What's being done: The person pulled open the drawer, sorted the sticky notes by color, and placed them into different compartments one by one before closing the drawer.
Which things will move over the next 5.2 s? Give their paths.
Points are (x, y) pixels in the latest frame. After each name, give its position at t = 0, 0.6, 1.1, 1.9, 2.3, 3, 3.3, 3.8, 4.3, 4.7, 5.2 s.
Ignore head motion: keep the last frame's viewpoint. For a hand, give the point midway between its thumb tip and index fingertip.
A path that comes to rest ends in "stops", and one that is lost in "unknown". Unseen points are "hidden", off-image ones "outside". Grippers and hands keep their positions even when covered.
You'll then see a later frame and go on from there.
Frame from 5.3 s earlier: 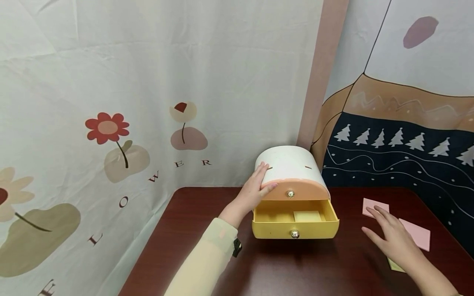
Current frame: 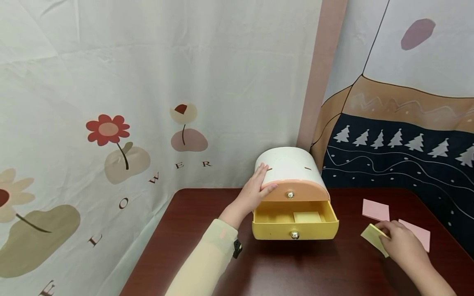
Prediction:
yellow sticky note pad: (376, 239) (365, 228) (363, 219) (355, 211) (341, 212) (324, 214) (316, 214) (308, 211) (303, 210) (299, 213) (296, 214)
right hand: (373, 232) (362, 225) (361, 219) (353, 215) (343, 219) (325, 224) (317, 223) (308, 218) (302, 216) (299, 216) (295, 215)

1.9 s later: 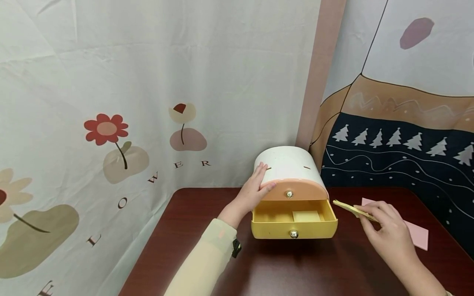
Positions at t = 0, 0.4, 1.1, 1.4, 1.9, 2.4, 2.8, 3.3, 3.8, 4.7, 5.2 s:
yellow sticky note pad: (354, 210) (340, 211) (323, 213) (316, 213) (307, 211) (302, 210) (299, 212) (296, 213) stops
right hand: (352, 214) (342, 218) (324, 223) (316, 222) (307, 217) (301, 216) (298, 215) (294, 214) (292, 212) stops

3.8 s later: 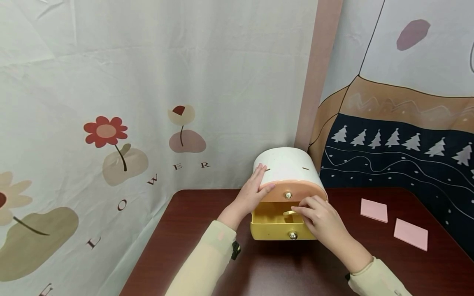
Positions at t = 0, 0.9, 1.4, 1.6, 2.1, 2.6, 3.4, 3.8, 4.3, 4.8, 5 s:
yellow drawer: (293, 227) (293, 227) (293, 227) (293, 227) (293, 227) (293, 227) (292, 223) (291, 220) (291, 218) (290, 215) (290, 214)
right hand: (291, 213) (289, 210) (288, 211) (289, 212) (293, 220) (298, 226) (297, 219) (296, 215) (296, 212) (298, 208) (299, 207)

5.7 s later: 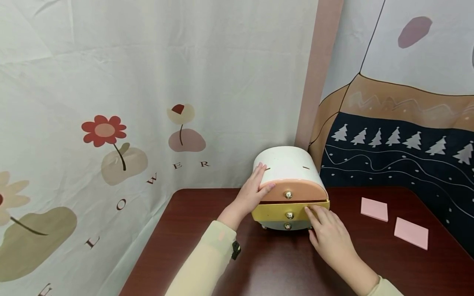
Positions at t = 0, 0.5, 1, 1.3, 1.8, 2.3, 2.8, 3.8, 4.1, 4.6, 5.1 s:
right hand: (302, 219) (300, 220) (298, 221) (295, 223) (291, 227) (284, 231) (279, 229) (279, 230) stops

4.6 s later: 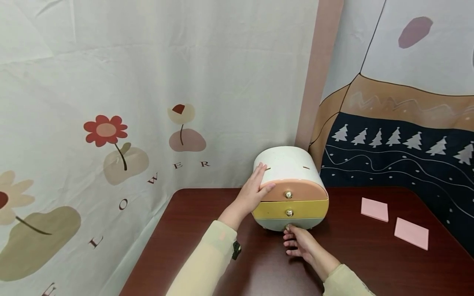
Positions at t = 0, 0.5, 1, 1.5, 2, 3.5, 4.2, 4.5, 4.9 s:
green drawer: (289, 224) (289, 225) (290, 227) (291, 232) (291, 234) (292, 240) stops
right hand: (280, 231) (280, 232) (280, 236) (281, 241) (281, 245) (281, 254) (288, 262) (303, 265) (331, 255)

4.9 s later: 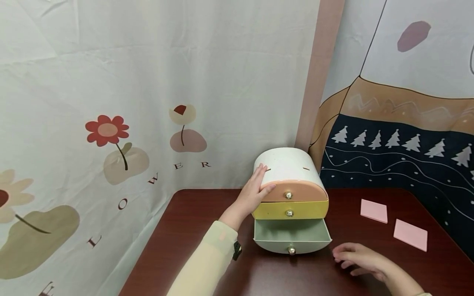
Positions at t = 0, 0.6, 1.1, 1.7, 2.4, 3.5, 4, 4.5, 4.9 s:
pink sticky note pad: (410, 235) (410, 235) (410, 235) (406, 229) (412, 230) (411, 233) (408, 231) (405, 229) (403, 229)
right hand: (330, 255) (359, 230) (378, 223) (400, 230) (415, 239) (422, 243) unknown

